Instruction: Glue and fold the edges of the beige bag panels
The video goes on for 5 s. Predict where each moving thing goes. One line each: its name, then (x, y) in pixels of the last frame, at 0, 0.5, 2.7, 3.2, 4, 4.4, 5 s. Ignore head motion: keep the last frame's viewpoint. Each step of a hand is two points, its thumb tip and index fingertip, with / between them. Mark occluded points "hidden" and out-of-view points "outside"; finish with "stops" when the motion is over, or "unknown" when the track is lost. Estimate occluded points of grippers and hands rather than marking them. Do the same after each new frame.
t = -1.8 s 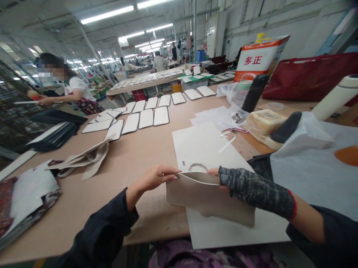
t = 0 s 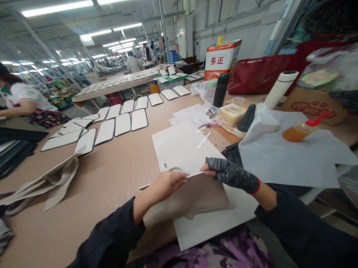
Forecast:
beige bag panel: (189, 197) (189, 207) hidden hidden hidden hidden hidden
beige bag panel: (50, 177) (50, 177) (50, 177) (60, 173) (143, 188) (137, 195) (154, 202)
beige bag panel: (60, 189) (60, 189) (60, 189) (50, 200) (112, 200) stops
left hand: (185, 181)/(189, 179) (185, 187)/(186, 188) (97, 179)/(88, 170) (76, 175)/(71, 174) (134, 214)/(143, 201) (121, 212)/(114, 202) (139, 199)/(135, 192)
right hand: (206, 172)/(202, 172) (194, 182)/(198, 179) unknown

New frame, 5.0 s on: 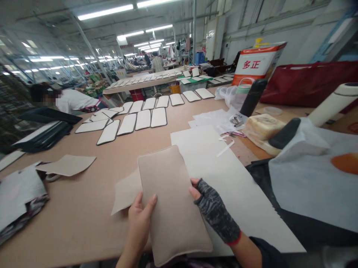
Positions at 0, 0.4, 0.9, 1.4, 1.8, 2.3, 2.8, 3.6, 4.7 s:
beige bag panel: (172, 203) (175, 204) (174, 210) (177, 210) (172, 201) (185, 208) (191, 199) (186, 207) (190, 204)
left hand: (157, 195)/(152, 187) (162, 189)/(154, 178) (189, 200)/(180, 204) (169, 194)/(169, 202) (178, 190)/(178, 198) (166, 185)/(168, 175) (167, 189)/(172, 190) (180, 187)/(183, 188) (191, 187)/(194, 185)
right hand: (189, 186)/(187, 183) (194, 189)/(193, 196) (188, 197)/(190, 205) (197, 185)/(199, 190) (184, 207)/(186, 194) (211, 188)/(201, 185) unknown

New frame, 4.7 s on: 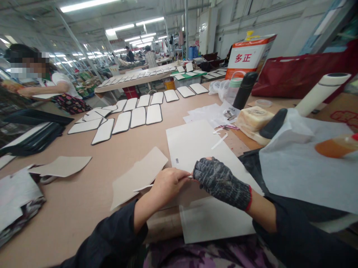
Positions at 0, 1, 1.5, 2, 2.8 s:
beige bag panel: (139, 176) (139, 176) (136, 178) (162, 180) (175, 196)
left hand: (186, 179)/(189, 177) (177, 185)/(175, 190) (154, 184)/(152, 169) (167, 194)/(170, 197) (192, 198)/(185, 196)
right hand: (197, 175)/(197, 175) (221, 189)/(215, 183) unknown

